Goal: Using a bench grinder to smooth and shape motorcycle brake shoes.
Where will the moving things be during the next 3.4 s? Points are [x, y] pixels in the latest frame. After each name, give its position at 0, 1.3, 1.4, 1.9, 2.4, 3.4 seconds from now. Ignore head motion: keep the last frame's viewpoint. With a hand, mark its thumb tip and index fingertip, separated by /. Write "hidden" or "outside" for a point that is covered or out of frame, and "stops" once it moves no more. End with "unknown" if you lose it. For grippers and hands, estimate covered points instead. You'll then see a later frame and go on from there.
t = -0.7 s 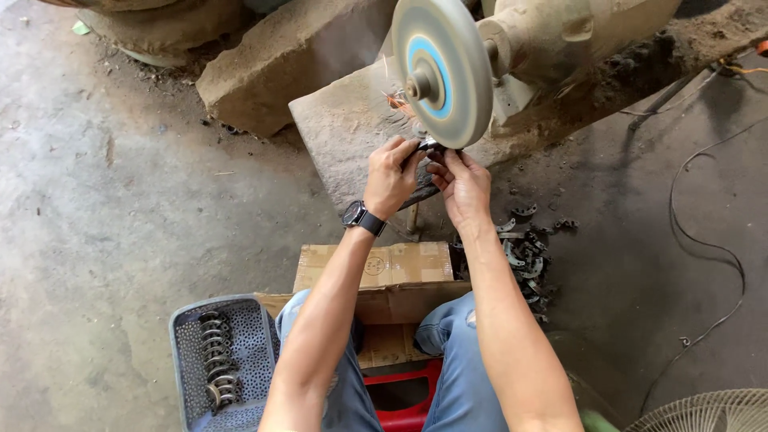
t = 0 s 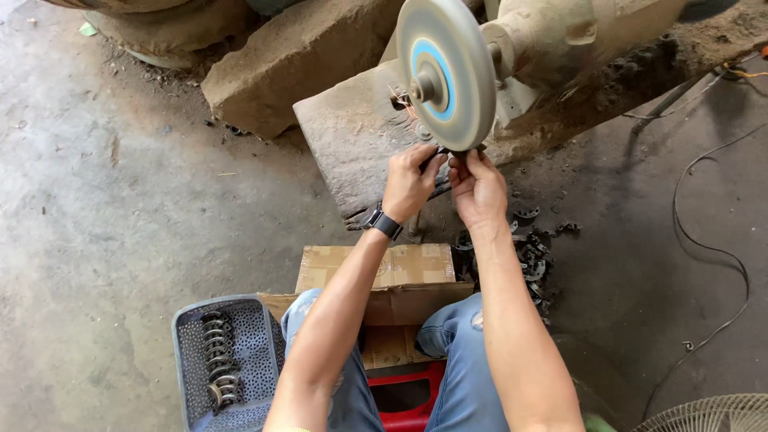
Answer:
curved metal brake shoe: [456, 151] [435, 145] [429, 147] [464, 150] [436, 148] [439, 152]
left hand: [441, 157]/[438, 150] [423, 158]/[422, 148] [413, 160]/[412, 150] [444, 150]/[446, 152] [426, 161]/[425, 165] [424, 162]/[430, 147]
right hand: [474, 148]/[466, 143] [455, 147]/[447, 141] [444, 151]/[436, 145] [478, 156]/[467, 155] [457, 146]/[447, 145] [460, 151]/[452, 144]

